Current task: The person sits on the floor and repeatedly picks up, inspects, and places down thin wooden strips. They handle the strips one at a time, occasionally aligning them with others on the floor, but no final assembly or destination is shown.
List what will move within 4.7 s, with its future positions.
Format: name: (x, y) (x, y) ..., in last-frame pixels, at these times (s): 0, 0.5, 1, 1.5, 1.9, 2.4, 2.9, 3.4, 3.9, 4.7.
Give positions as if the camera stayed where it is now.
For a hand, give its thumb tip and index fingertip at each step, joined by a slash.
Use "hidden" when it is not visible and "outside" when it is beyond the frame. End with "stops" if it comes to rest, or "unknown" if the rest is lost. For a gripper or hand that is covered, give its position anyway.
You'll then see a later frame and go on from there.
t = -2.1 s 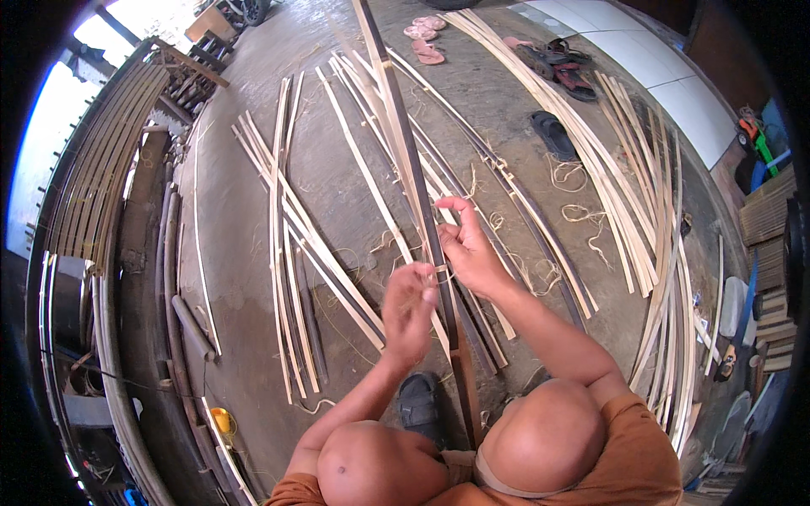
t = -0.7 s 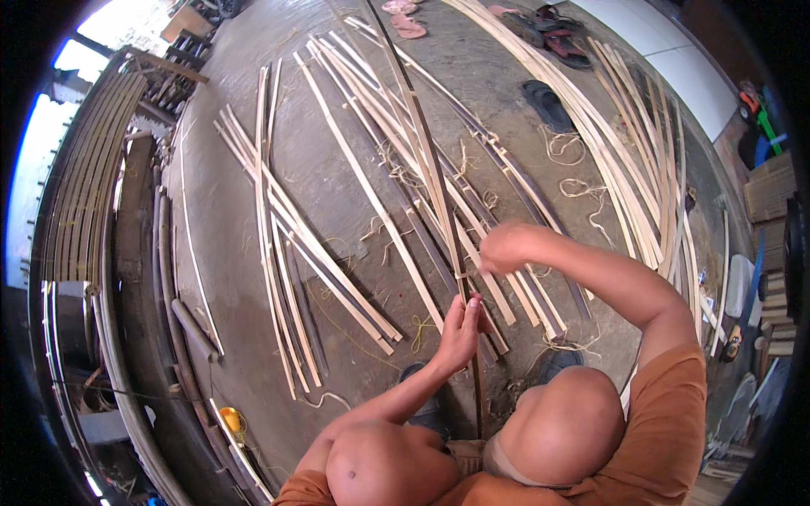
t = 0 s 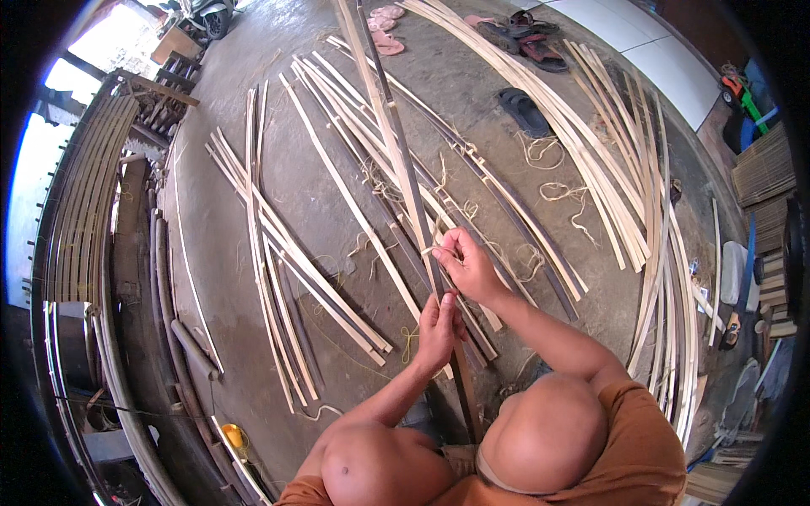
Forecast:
dark-faced bamboo strip: (420, 221) (415, 225) (412, 225) (417, 226) (414, 208) (425, 231) (365, 239) (364, 229) (369, 251) (278, 260)
pale bamboo strips: (411, 209) (406, 212) (406, 218) (411, 219) (406, 205) (425, 202) (366, 225) (394, 256) (391, 246) (374, 227)
bamboo fibre tie: (430, 250) (420, 243) (416, 240) (426, 242) hidden hidden hidden hidden hidden hidden
left hand: (450, 297)/(458, 296) (440, 298)/(456, 296) (426, 294)/(448, 294) (430, 294)/(448, 291) (438, 299)/(451, 297) (440, 291)/(445, 286) (376, 263)/(394, 260) (354, 236)/(362, 236) (382, 286)/(394, 291) (296, 274)/(294, 280)
right hand: (439, 252)/(441, 247) (428, 242)/(431, 236) (420, 240)/(424, 226) (440, 233)/(437, 222) (422, 257)/(423, 243) (433, 291)/(446, 282) (488, 254)/(496, 214) (417, 340)/(420, 358) (418, 327)/(415, 346) (415, 344)/(419, 358)

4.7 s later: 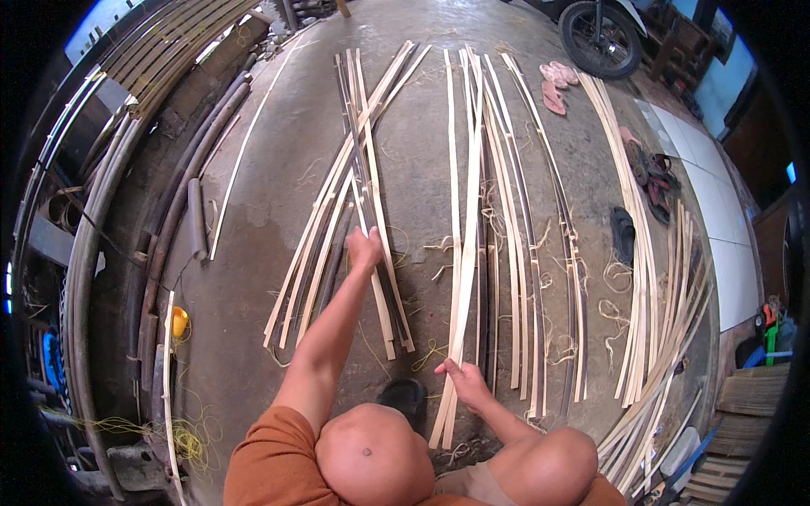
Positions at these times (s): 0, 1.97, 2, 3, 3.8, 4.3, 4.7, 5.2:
pale bamboo strips: (470, 240) (519, 271) (519, 271) (519, 271) (519, 271) (519, 271) (527, 264) (518, 276)
dark-faced bamboo strip: hidden (487, 286) (487, 286) (487, 286) (493, 285) (500, 277) (495, 272) (497, 285)
left hand: (367, 227)/(359, 230) (431, 331)/(435, 318) (428, 336)/(431, 324) (390, 314)/(388, 298) (439, 334)/(442, 317) (496, 358)/(491, 362) stops
right hand: (442, 360)/(432, 373) (528, 387)/(528, 390) (548, 388)/(547, 391) (547, 402)/(558, 393) (485, 392)/(500, 384) (496, 394)/(499, 390) (525, 375)/(534, 371) (521, 375)/(512, 377)

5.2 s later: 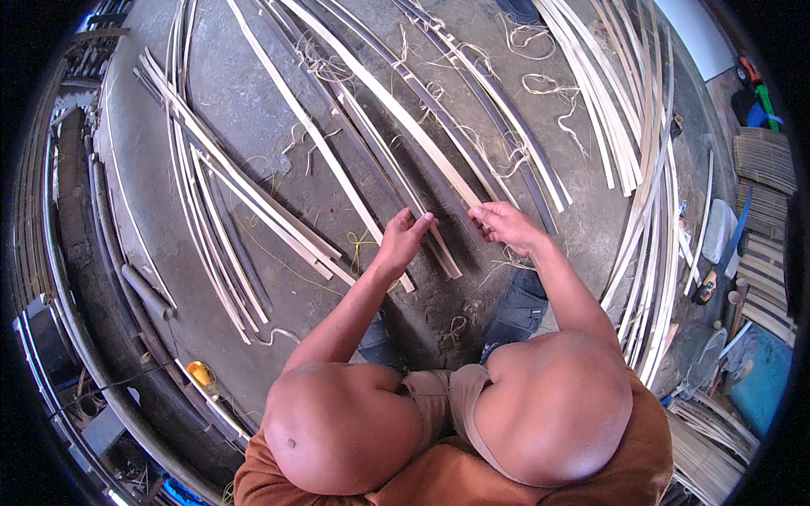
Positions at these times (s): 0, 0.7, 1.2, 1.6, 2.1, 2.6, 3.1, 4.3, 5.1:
pale bamboo strips: (395, 108) (408, 113) (372, 125) (354, 148) (348, 115) (340, 102) (353, 137) (314, 84) (288, 123)
pale bamboo strip: (323, 145) (323, 145) (325, 155) (331, 162) (327, 129) (320, 110) (336, 139) (292, 87) (292, 87)
left hand: (430, 213)/(432, 216) (409, 203)/(411, 196) (366, 206)/(354, 195) (357, 197)/(354, 186) (382, 199)/(390, 204) (361, 206)/(366, 207) (371, 197)/(374, 200) (214, 268)/(221, 269) (331, 216)/(334, 212)
right hand: (472, 212)/(465, 218) (476, 212)/(467, 209) (435, 233)/(428, 235) (415, 251)/(407, 253) (415, 238)/(412, 246) (419, 245)/(422, 243) (416, 254)/(417, 255) (411, 250)/(422, 251) (361, 281)/(369, 276)

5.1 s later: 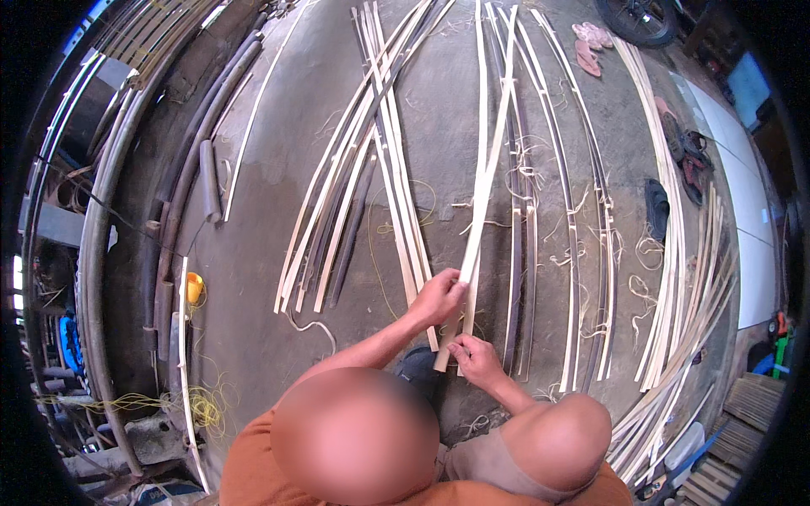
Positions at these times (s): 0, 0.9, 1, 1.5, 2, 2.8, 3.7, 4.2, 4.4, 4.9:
pale bamboo strips: (486, 190) (477, 180) (468, 171) (339, 139) hidden hidden hidden hidden hidden hidden
pale bamboo strip: (481, 158) (477, 180) (467, 171) (335, 139) hidden hidden hidden hidden hidden hidden
dark-faced bamboo strip: (530, 202) (530, 202) (530, 202) (530, 202) (530, 202) (530, 202) (568, 230) (513, 231) (533, 225) (481, 126)
bamboo fibre tie: hidden hidden hidden hidden hidden hidden hidden (525, 203) (529, 194) (488, 207)
left hand: (462, 281)/(461, 279) (450, 257)/(441, 241) (458, 262)/(451, 247) (312, 221)/(309, 212) (472, 271)/(470, 255) (522, 317)/(512, 296) (524, 308)/(529, 289) (504, 303)/(500, 288) (507, 324)/(503, 303) (514, 99)/(473, 76)
right hand: (453, 345)/(456, 344) (460, 339)/(464, 329) (448, 337)/(453, 324) (524, 341)/(522, 336) (556, 364)/(551, 362) (584, 399)/(584, 400) (552, 353)/(547, 350) (535, 300)/(534, 295) (543, 196)/(546, 189) (490, 191)/(497, 179)

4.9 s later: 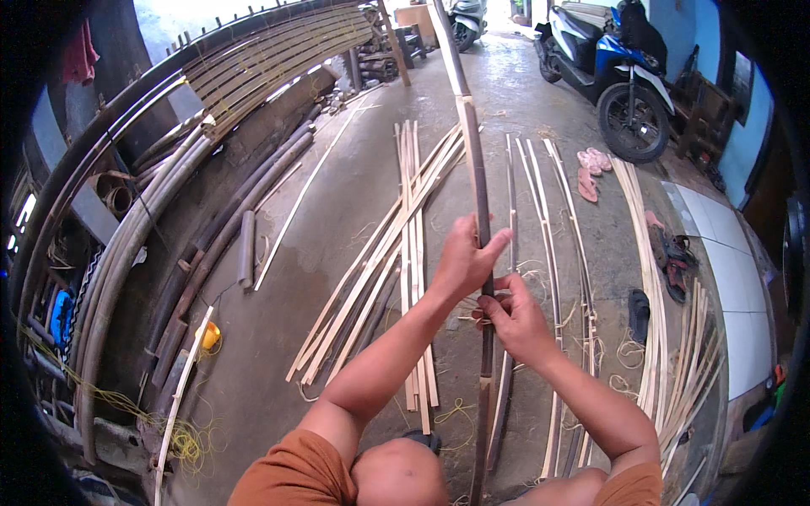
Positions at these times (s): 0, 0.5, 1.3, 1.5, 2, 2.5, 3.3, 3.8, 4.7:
dark-faced bamboo strip: (485, 253) (491, 269) (487, 296) (491, 291) (513, 293) (514, 298) (496, 291) (477, 286) (467, 334)
pale bamboo strip: hidden hidden (508, 273) (518, 257) (534, 268) (540, 268) (530, 283) (517, 274) (503, 265)
bamboo fibre tie: (481, 312) (496, 321) (499, 332) (503, 335) (511, 344) (520, 353) (487, 364) (483, 334) (471, 363)
left hand: (506, 237)/(481, 218) (508, 233)/(490, 220) (502, 231)/(486, 233) (509, 233)/(493, 234) (508, 248)/(499, 239) (501, 313)/(512, 298) (487, 323)/(499, 320) (500, 303)/(499, 308) (482, 289)/(481, 283)
right hand: (483, 301)/(490, 293) (496, 311)/(515, 291) (522, 316)/(516, 300) (526, 299)/(518, 282) (523, 299)/(503, 297) (530, 315)/(512, 298) (489, 349)/(500, 337) (476, 352)/(494, 340) (491, 352)/(497, 359)

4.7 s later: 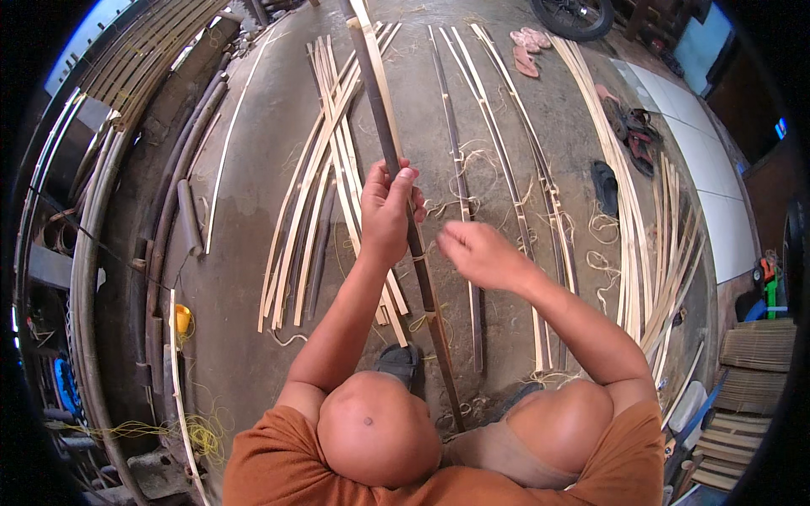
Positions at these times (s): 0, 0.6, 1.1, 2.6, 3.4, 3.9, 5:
dark-faced bamboo strip: (411, 228) (412, 164) (383, 183) (410, 196) (339, 185) (327, 173) hidden
pale bamboo strip: (430, 141) (419, 137) hidden (448, 207) (424, 207) (362, 185) hidden
pale bamboo strip: hidden hidden hidden (465, 206) (443, 205) (428, 199) (364, 190)
bamboo fibre tie: (419, 258) (443, 326) (535, 203) hidden hidden hidden hidden
left hand: (411, 172)/(409, 166) (421, 170)/(422, 159) (365, 117)/(365, 109) (421, 249)/(423, 237) (380, 212)/(376, 213) (362, 200)/(367, 206) (343, 199)/(324, 182)
right hand: (440, 241)/(450, 249) (452, 310)/(457, 305) (531, 208)/(535, 201) (464, 266)/(456, 283) (435, 284)/(431, 292) (413, 285)/(414, 291) (369, 226)/(381, 228)

